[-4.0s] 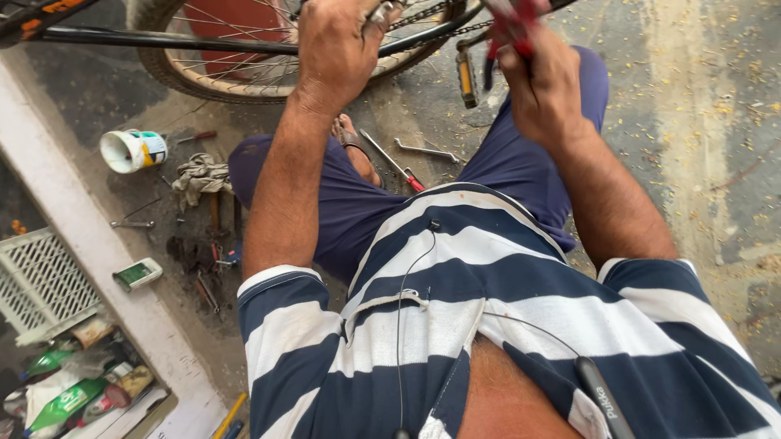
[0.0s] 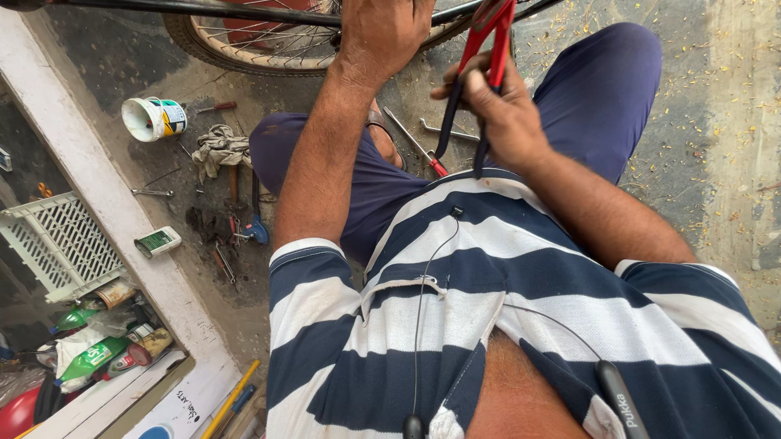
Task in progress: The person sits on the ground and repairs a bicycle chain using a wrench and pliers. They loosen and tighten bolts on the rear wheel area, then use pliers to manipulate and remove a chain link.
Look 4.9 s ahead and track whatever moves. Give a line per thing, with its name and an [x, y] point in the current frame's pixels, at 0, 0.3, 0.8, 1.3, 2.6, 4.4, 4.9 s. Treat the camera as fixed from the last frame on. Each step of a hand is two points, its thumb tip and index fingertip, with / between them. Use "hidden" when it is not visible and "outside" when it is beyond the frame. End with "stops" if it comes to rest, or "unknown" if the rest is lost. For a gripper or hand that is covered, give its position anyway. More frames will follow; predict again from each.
red pliers with dark blue grips: [486, 61] [562, 56] [583, 69] [500, 70] [517, 57] [510, 55] [503, 54]
silver wrench: hidden [430, 40] [415, 47] hidden [412, 29] hidden [434, 49]
right hand: [474, 81]/[462, 72] [535, 80]/[540, 47] [538, 118]/[565, 59] [510, 132]/[521, 91] [528, 110]/[553, 45] [526, 110]/[538, 45] [513, 110]/[529, 46]

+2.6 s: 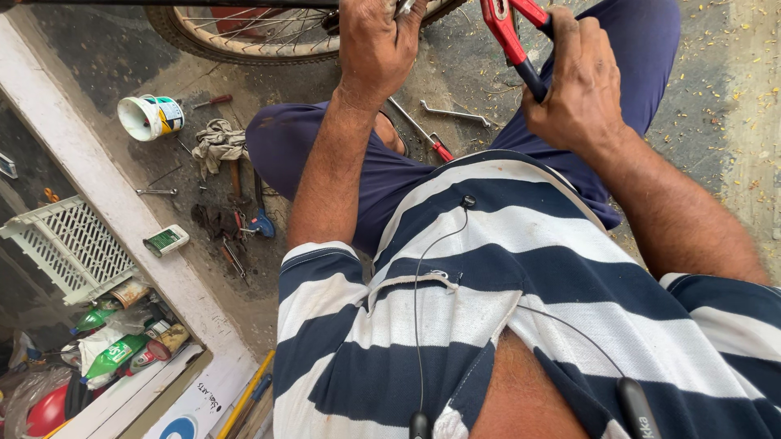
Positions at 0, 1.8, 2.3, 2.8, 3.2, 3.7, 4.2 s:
red pliers with dark blue grips: [519, 30] [511, 30] [504, 28] [504, 20] [503, 17] [496, 23] [496, 22]
silver wrench: [404, 7] hidden [428, 28] [430, 19] [426, 18] [432, 19] [419, 14]
left hand: outside outside [436, 51]/[418, 15] [437, 62]/[446, 31] [436, 66]/[444, 33] [464, 82]/[449, 36] [449, 71]/[425, 54]
right hand: [533, 88]/[557, 15] [530, 88]/[541, 17] [517, 89]/[531, 19] [514, 86]/outside [515, 78]/outside [525, 84]/[525, 1] [524, 81]/[524, 1]

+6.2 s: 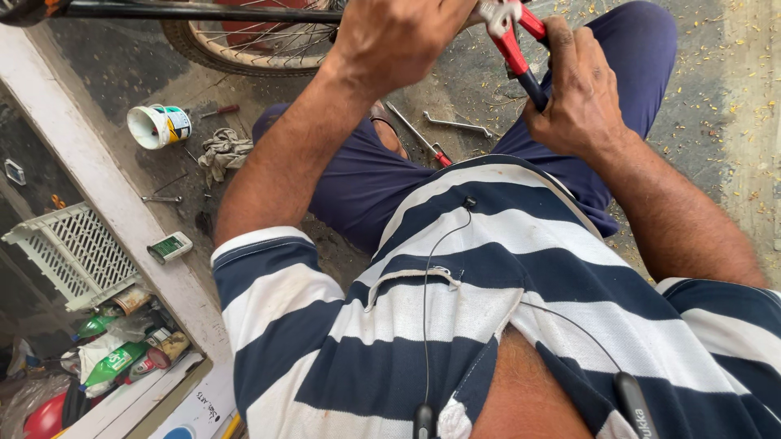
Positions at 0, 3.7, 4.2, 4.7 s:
red pliers with dark blue grips: [520, 41] [454, 67] [494, 76] [500, 99]
silver wrench: [483, 12] hidden hidden outside
right hand: [541, 98]/[549, 24] [439, 125]/[438, 69] [469, 120]/[482, 111] [450, 135]/[468, 129]

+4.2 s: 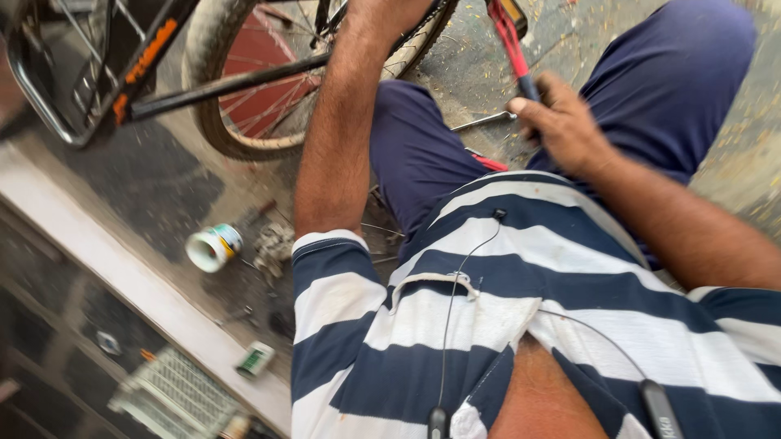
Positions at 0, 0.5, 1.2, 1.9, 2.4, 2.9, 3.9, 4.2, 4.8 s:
red pliers with dark blue grips: [515, 55] [541, 61] [453, 59] [457, 70] [452, 67] [452, 74] [504, 73] [483, 68] [502, 21]
silver wrench: hidden outside outside outside outside [377, 2] outside outside hidden
right hand: [509, 106]/[516, 94] [504, 121]/[519, 108] [457, 130]/[440, 104] [457, 133]/[449, 119] [457, 140]/[439, 102] [455, 158]/[454, 146] [503, 151]/[477, 91] [485, 137]/[495, 88] [504, 72]/outside

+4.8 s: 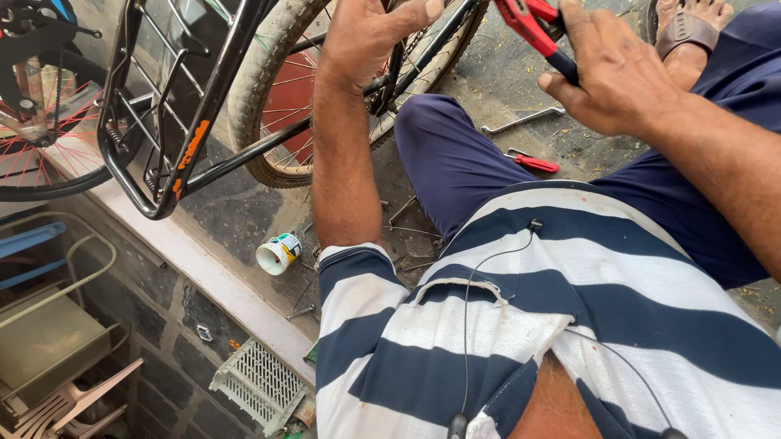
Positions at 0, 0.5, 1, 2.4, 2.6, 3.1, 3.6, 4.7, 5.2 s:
red pliers with dark blue grips: [537, 27] [529, 20] [527, 10] outside outside outside outside [558, 1] [554, 6]
right hand: [542, 80]/outside [532, 68]/outside [533, 53]/outside [591, 44]/outside [590, 45]/outside [591, 45]/[606, 0] [586, 49]/[602, 5] [581, 50]/outside [578, 52]/[587, 5]

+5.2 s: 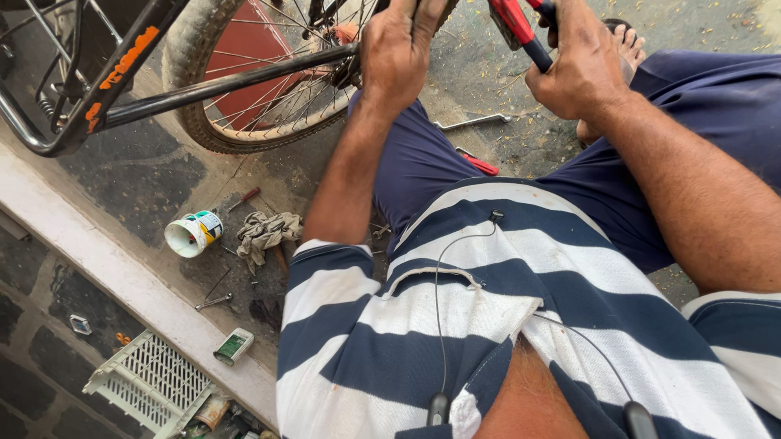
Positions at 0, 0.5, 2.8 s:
left hand: [430, 6]/outside [445, 9]/[468, 33] outside

